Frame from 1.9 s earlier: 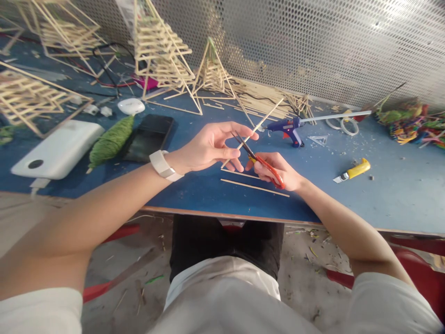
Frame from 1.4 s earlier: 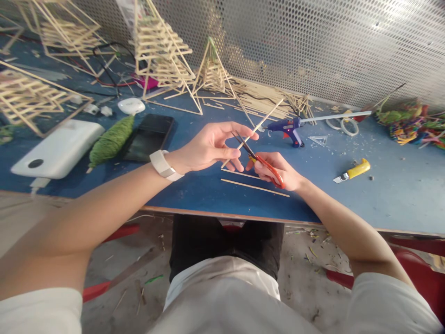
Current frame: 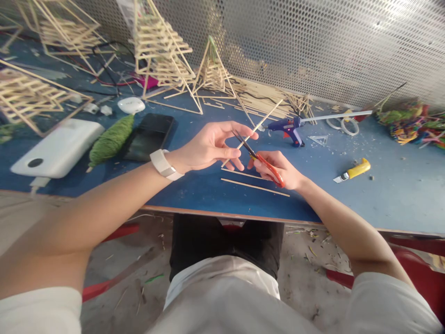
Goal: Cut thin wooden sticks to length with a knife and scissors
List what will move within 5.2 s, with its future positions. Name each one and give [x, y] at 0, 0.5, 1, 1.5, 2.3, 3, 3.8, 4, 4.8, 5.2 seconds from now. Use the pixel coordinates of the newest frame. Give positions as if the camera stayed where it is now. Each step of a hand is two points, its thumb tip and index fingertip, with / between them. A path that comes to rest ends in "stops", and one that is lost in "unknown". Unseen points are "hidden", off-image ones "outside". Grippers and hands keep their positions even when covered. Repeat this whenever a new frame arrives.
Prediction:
left hand: [244, 157]/[252, 136] [244, 156]/[252, 137] [242, 151]/[251, 134] [240, 154]/[251, 136] [243, 155]/[251, 139] [244, 159]/[252, 141] [246, 162]/[254, 144] stops
right hand: [251, 162]/[254, 171] [251, 162]/[253, 170] [250, 164]/[258, 173] [249, 167]/[256, 172] [249, 165]/[259, 173] [249, 168]/[256, 173] [251, 178]/[260, 176] [250, 175]/[261, 177] [251, 171]/[262, 176] [250, 171]/[263, 176]

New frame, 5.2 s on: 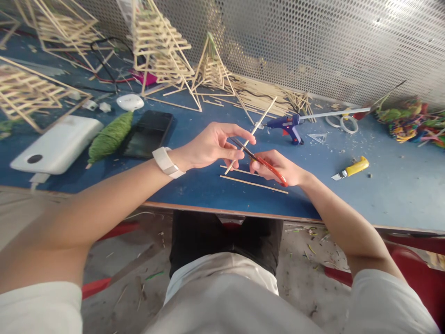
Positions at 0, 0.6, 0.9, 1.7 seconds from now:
left hand: [246, 159]/[253, 143] [245, 159]/[255, 140] [245, 163]/[256, 142] [159, 131]/[154, 106]

